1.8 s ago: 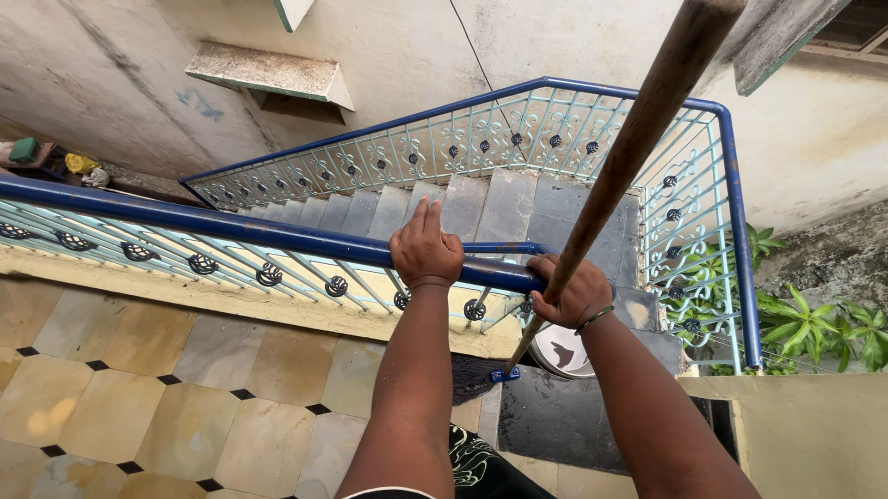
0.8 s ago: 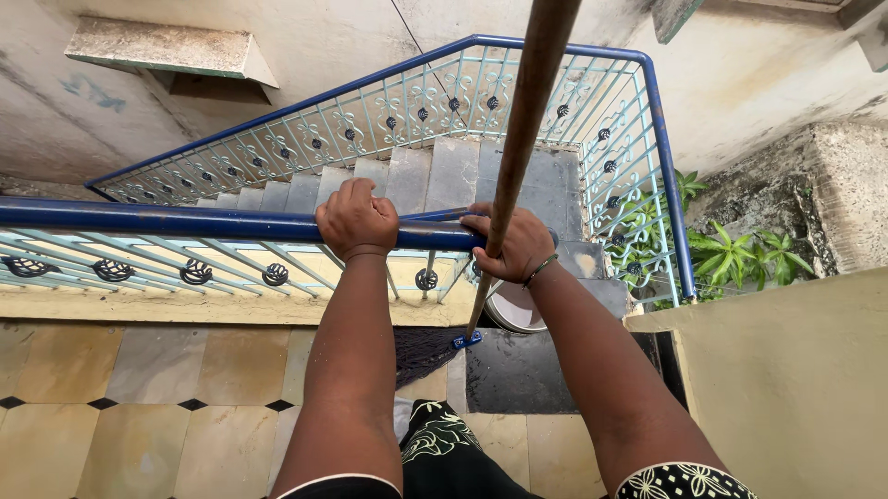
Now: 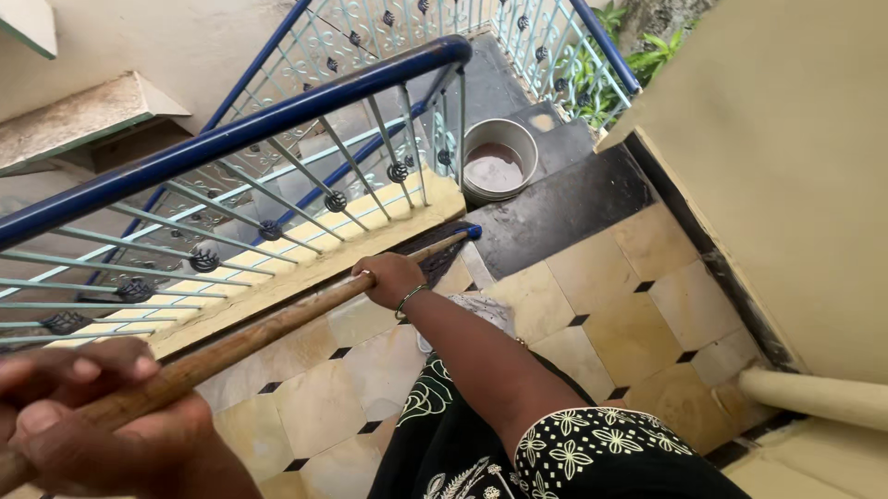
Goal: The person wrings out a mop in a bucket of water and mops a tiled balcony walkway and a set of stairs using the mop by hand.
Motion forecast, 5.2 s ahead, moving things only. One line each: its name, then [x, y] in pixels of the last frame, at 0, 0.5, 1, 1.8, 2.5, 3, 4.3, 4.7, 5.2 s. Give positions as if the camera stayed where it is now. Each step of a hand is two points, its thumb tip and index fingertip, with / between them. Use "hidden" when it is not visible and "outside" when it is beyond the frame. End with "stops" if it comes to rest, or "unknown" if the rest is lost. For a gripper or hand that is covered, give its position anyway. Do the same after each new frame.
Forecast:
wooden-handled string mop: [305, 308] [459, 381] [362, 415] [532, 348] [432, 393] [471, 281] [632, 240] [613, 174] [565, 178]
left hand: [197, 393]/[158, 338] [352, 449]/[361, 435] outside [499, 490]/[495, 471] outside [442, 368]/[457, 366] [617, 146]/[638, 157] [598, 152]/[628, 152] [537, 188]/[519, 182]
right hand: [366, 279]/[359, 269] [495, 344]/[492, 338] [381, 394]/[374, 383] [539, 310]/[538, 295] [447, 338]/[447, 319] [466, 272]/[462, 256] [617, 292]/[609, 270] [588, 199]/[590, 186] [551, 200]/[550, 188]

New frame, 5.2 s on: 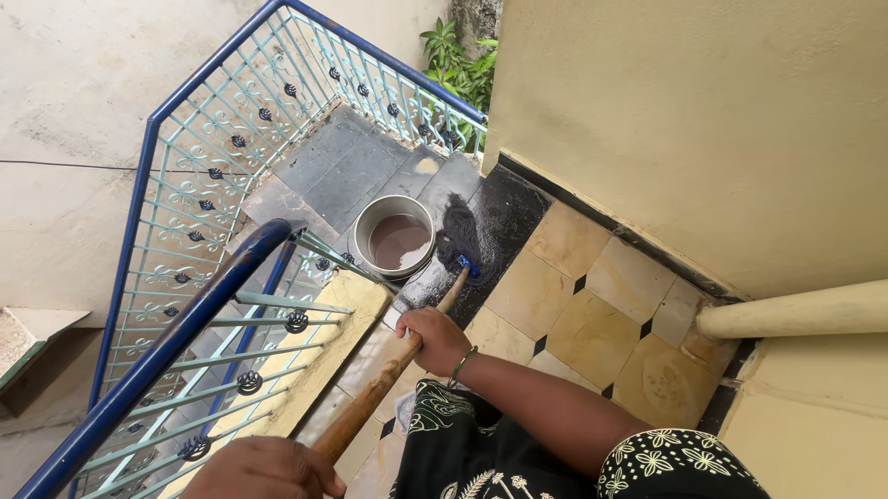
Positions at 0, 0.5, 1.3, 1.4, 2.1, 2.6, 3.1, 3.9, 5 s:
wooden-handled string mop: [397, 360] [383, 348] [465, 316] [447, 293] [429, 278] [419, 275] [397, 328] [546, 395] [374, 330]
left hand: outside [290, 488]/[275, 498] [388, 384]/[396, 385] [381, 374]/[389, 374] [366, 356]/[371, 357] [342, 359]/[354, 358] [305, 434]/[290, 436] [475, 435]/[490, 446] [271, 431]/[279, 433]
right hand: [415, 336]/[407, 330] [401, 327]/[392, 319] [476, 287]/[475, 277] [454, 268]/[454, 260] [432, 254]/[430, 248] [424, 256]/[417, 243] [406, 309]/[399, 298] [560, 364]/[563, 359] [407, 300]/[403, 284]

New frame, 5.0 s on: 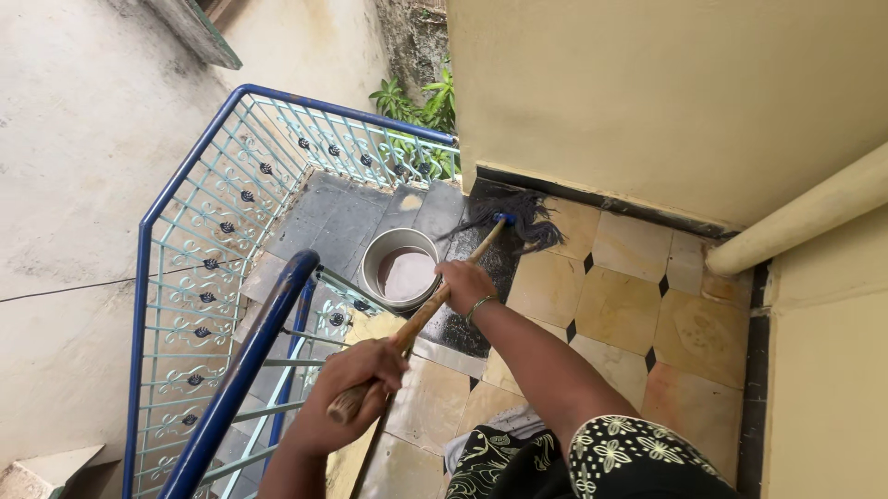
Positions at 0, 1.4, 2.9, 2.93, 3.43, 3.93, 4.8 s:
wooden-handled string mop: [430, 308] [546, 378] [681, 268] [704, 254] [653, 260] [381, 153] [369, 122]
left hand: [377, 395]/[386, 392] [465, 389]/[470, 401] [515, 293]/[490, 257] [502, 286]/[477, 256] [372, 245]/[359, 235] [313, 246]/[300, 251] [291, 251]/[284, 258]
right hand: [444, 291]/[437, 276] [555, 375]/[557, 370] [669, 286]/[654, 270] [687, 271]/[671, 252] [695, 128]/[682, 99] outside [349, 96]/[342, 85]

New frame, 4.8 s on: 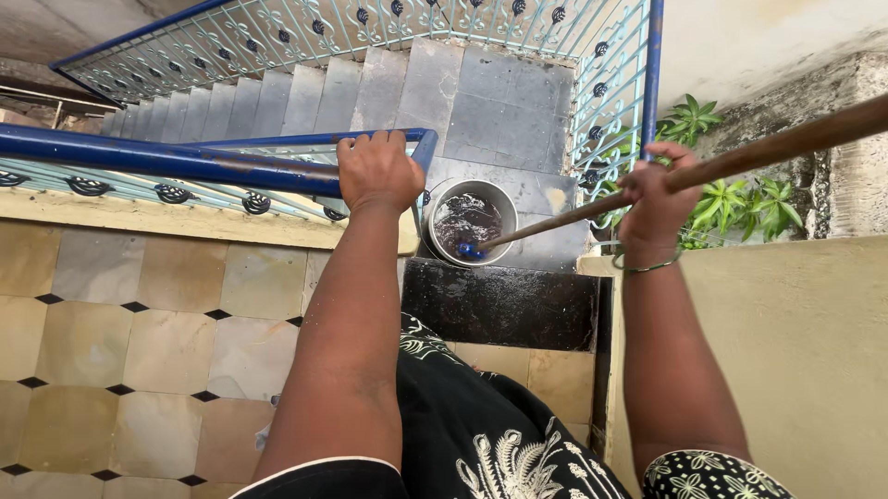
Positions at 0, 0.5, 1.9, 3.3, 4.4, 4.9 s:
wooden-handled string mop: [604, 205] hidden [538, 128] [482, 244] [470, 262] [466, 229]
left hand: [405, 159]/[395, 151] [402, 158]/[391, 150] [544, 225]/[542, 221] [464, 234]/[455, 251] [490, 217]/[495, 225] [468, 182]/[483, 201]

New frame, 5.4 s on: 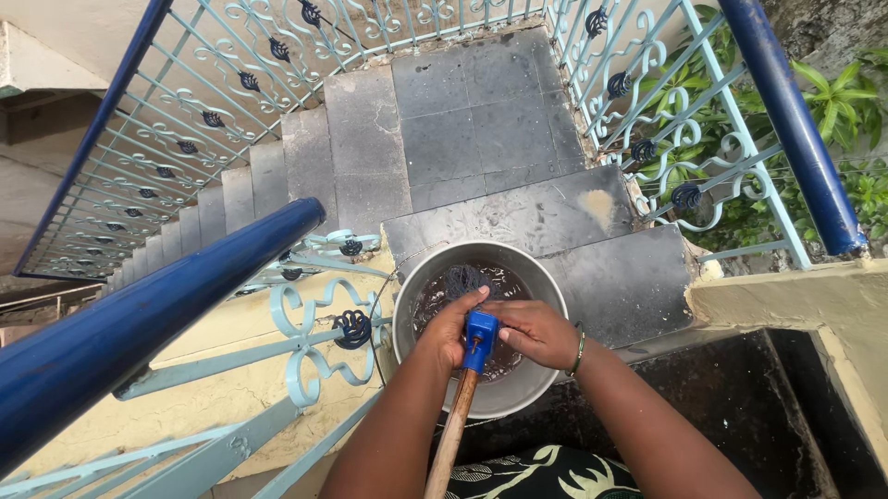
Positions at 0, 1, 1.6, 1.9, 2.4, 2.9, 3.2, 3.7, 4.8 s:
wooden-handled string mop: [470, 374] [483, 382] [475, 379] [496, 395] [499, 382] [495, 377] [481, 331] [424, 323] [388, 339]
left hand: [482, 287]/[488, 304] [494, 309]/[449, 286] [482, 287]/[502, 259] [520, 304]/[516, 282] [509, 306]/[485, 290] [508, 296]/[485, 290] [453, 243]/[488, 248] [387, 258]/[389, 213] [351, 269]/[314, 225]
right hand: [505, 328]/[489, 316] [460, 277]/[468, 255] [558, 229]/[499, 217] [514, 233]/[482, 224] [463, 265]/[459, 267] [472, 246]/[470, 249] [511, 216]/[492, 237] [493, 215]/[490, 206] [535, 243]/[529, 246]

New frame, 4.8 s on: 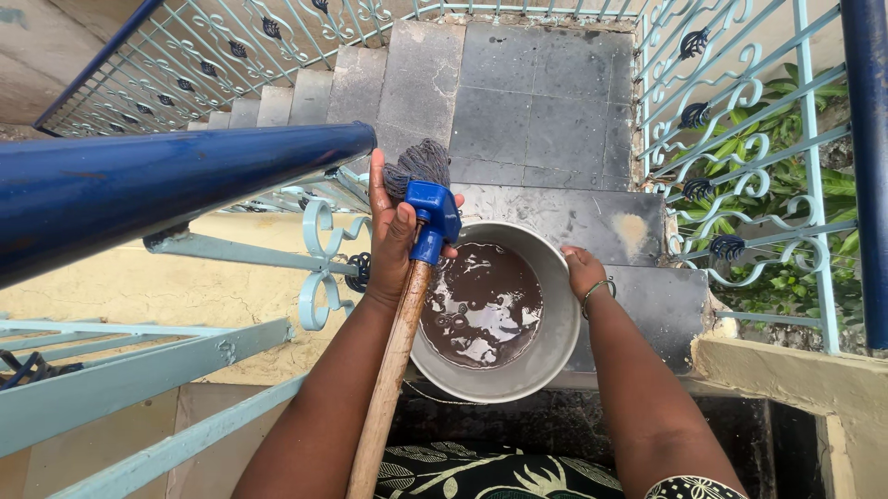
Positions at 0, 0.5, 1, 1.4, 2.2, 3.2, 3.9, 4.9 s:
wooden-handled string mop: [413, 291] [497, 290] [644, 389] outside outside [733, 244] [883, 216] outside
metal bucket: [490, 312] [488, 306] [488, 306] [488, 306] [488, 306] [483, 297] [499, 287] outside
left hand: [403, 206]/[371, 153] [515, 208]/[466, 186] [678, 440]/[604, 371] outside/[746, 453] [887, 392]/[877, 361] [431, 311]/[385, 284] [555, 288]/[526, 293] outside
right hand: [567, 248]/[559, 249] [556, 206]/[521, 192] [731, 287]/[686, 283] outside unknown

